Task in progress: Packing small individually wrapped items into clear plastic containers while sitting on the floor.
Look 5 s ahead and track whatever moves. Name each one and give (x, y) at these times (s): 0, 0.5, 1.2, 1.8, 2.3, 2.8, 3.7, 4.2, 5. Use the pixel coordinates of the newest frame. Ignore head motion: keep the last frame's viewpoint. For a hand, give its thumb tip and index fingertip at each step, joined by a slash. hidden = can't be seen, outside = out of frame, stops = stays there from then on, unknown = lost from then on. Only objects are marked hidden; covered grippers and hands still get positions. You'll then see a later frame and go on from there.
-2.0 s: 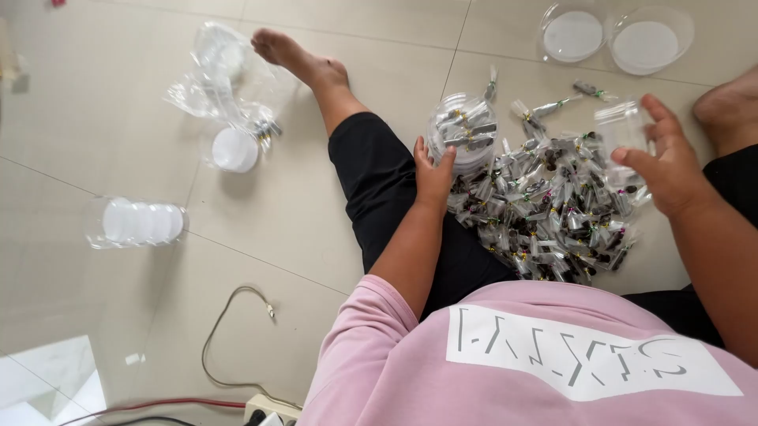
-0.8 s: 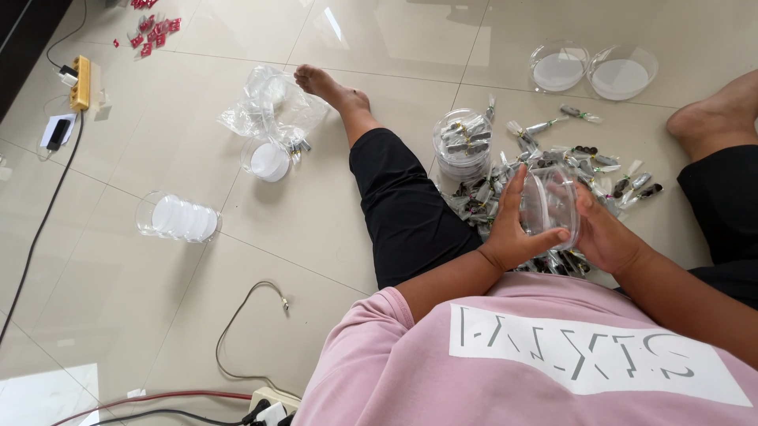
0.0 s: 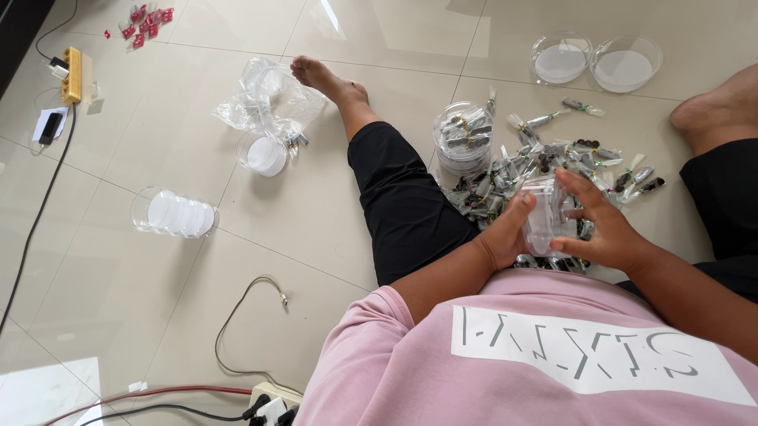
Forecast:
left hand: (529, 195)/(543, 189) (569, 239)/(532, 165) (535, 198)/(529, 176) (570, 242)/(538, 167) (560, 207)/(533, 164) (557, 205)/(530, 165) (546, 214)/(534, 174) (558, 226)/(526, 172) (534, 201)/(532, 179)
right hand: (557, 248)/(558, 174) (588, 194)/(551, 174) (555, 245)/(561, 173) (593, 186)/(551, 177) (570, 218)/(568, 163) (572, 216)/(565, 162) (564, 236)/(565, 170) (580, 202)/(563, 172) (553, 253)/(562, 178)

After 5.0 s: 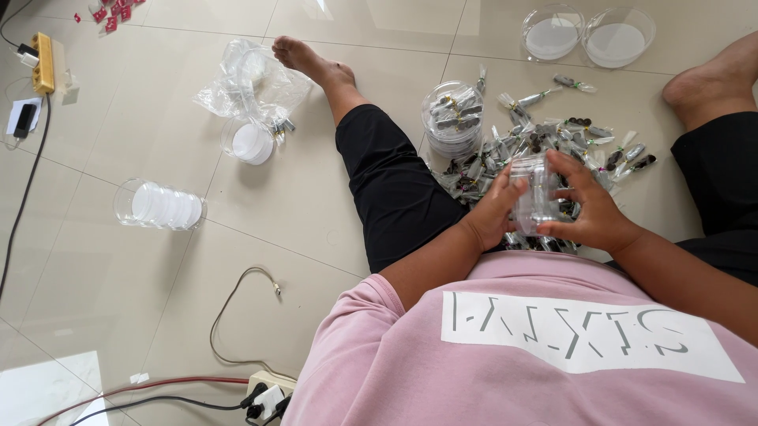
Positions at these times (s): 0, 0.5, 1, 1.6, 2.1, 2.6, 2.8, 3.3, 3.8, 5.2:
left hand: (521, 181)/(520, 158) (560, 206)/(527, 143) (542, 182)/(521, 149) (554, 194)/(521, 153) (544, 183)/(520, 146) (507, 176)/(528, 178) (548, 206)/(515, 152) (547, 209)/(519, 152) (519, 184)/(523, 165) (535, 197)/(511, 155)
right hand: (541, 233)/(550, 157) (576, 172)/(549, 152) (549, 213)/(555, 148) (567, 173)/(549, 145) (547, 206)/(549, 147) (538, 234)/(540, 159) (573, 176)/(541, 154) (567, 185)/(545, 159) (544, 233)/(544, 160) (563, 184)/(544, 152)

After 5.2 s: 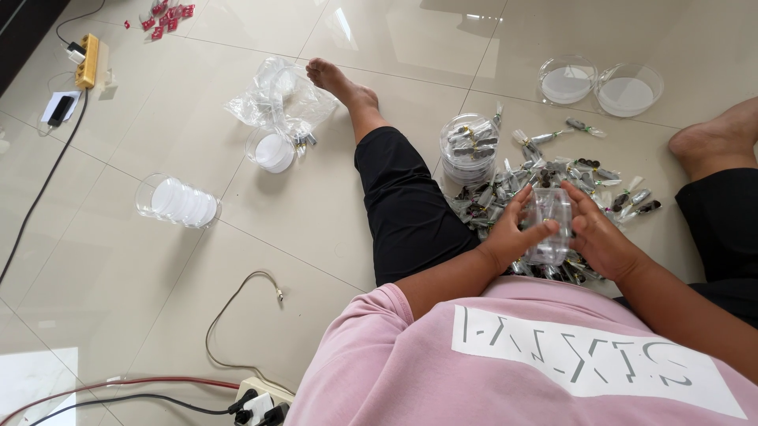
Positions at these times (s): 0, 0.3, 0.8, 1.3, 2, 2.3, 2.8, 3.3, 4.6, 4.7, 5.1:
empty clear round plastic container: (550, 225) (550, 226) (545, 226) (553, 224) (547, 232) (550, 225) (551, 220) (545, 225) (568, 216) (576, 220) (600, 227)
left hand: (552, 226)/(530, 185) (557, 235)/(536, 186) (531, 206)/(536, 195) (563, 243)/(537, 183) (525, 201)/(549, 211) (554, 226)/(533, 183) (556, 227)/(534, 179) (522, 199)/(541, 202) (570, 245)/(552, 168) (589, 268)/(572, 169) (598, 280)/(599, 189)
right hand: (581, 217)/(562, 186) (577, 216)/(559, 193) (549, 263)/(558, 189) (584, 209)/(557, 194) (547, 271)/(551, 195) (577, 217)/(566, 184) (577, 226)/(561, 189) (551, 264)/(553, 191) (606, 225)/(590, 164) (614, 227)/(588, 168) (635, 229)/(593, 189)

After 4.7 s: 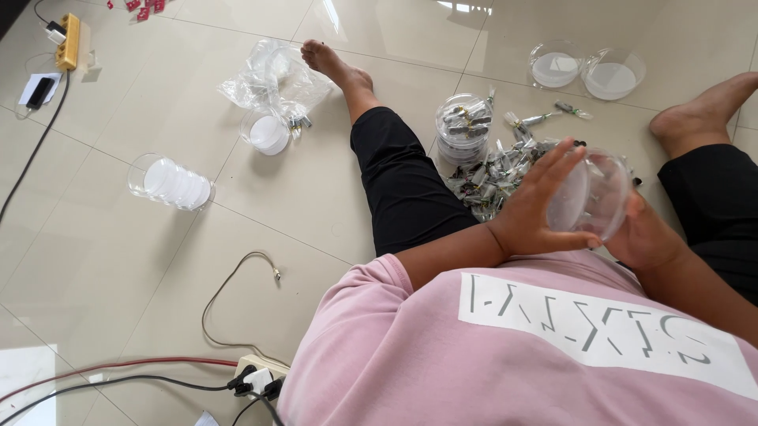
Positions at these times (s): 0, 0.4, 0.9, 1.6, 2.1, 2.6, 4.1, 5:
empty clear round plastic container: (587, 198) (611, 205) (593, 200) (599, 198) (591, 201) (595, 196) (594, 200) (586, 199)
left hand: (600, 246)/(586, 145) (608, 259)/(613, 166) (585, 194)/(590, 156) (600, 231)/(596, 147) (586, 204)/(581, 153) (596, 227)/(589, 150) (584, 208)/(586, 152) (578, 201)/(582, 155)
right hand: (627, 203)/(599, 148) (649, 205)/(603, 168) (585, 253)/(622, 164) (628, 220)/(628, 152) (599, 245)/(626, 157) (619, 219)/(622, 155) (587, 249)/(626, 160) (581, 248)/(617, 159)

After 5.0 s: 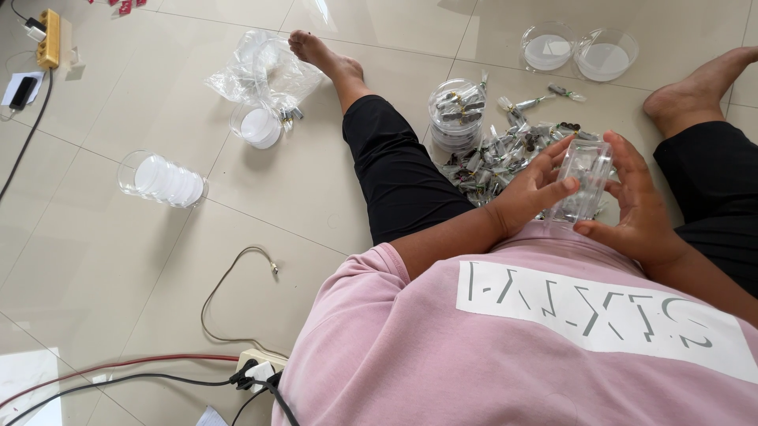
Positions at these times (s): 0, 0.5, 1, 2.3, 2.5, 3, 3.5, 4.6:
left hand: (572, 183)/(574, 138) (588, 216)/(579, 136) (576, 191)/(577, 136) (590, 218)/(579, 138) (584, 208)/(576, 135) (586, 212)/(574, 136) (579, 196)/(573, 134) (578, 197)/(570, 136)
right hand: (578, 231)/(610, 139) (625, 187)/(604, 136) (578, 231)/(618, 139) (629, 186)/(599, 141) (605, 211)/(617, 135) (623, 182)/(601, 138) (586, 228)/(620, 137) (583, 229)/(618, 137)

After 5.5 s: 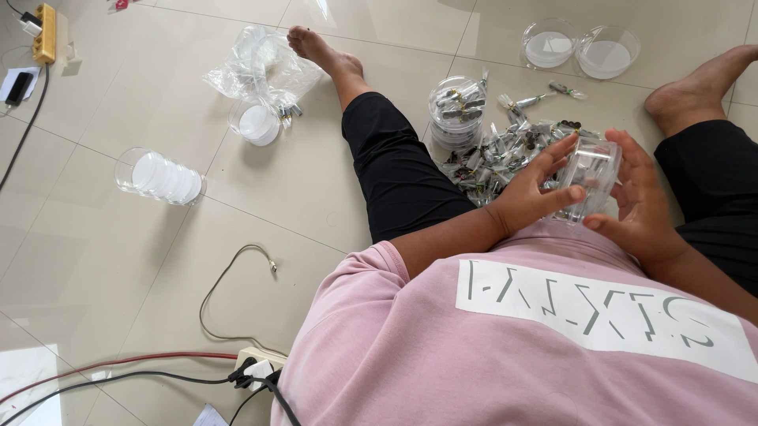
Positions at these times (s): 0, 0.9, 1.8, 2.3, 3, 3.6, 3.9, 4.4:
empty clear round plastic container: (587, 179) (584, 178) (586, 184) (587, 179) (587, 211) (582, 199) (577, 204) (589, 211)
left hand: (578, 193)/(574, 136) (588, 212)/(573, 133) (588, 213)/(577, 136) (574, 189)/(573, 140) (578, 261)/(583, 161) (571, 240)/(564, 153) (569, 226)/(554, 155) (581, 270)/(581, 164)
right hand: (588, 228)/(619, 139) (624, 189)/(603, 135) (631, 190)/(611, 137) (579, 234)/(617, 140) (637, 193)/(584, 168) (592, 233)/(605, 153) (588, 233)/(601, 155) (635, 208)/(590, 158)

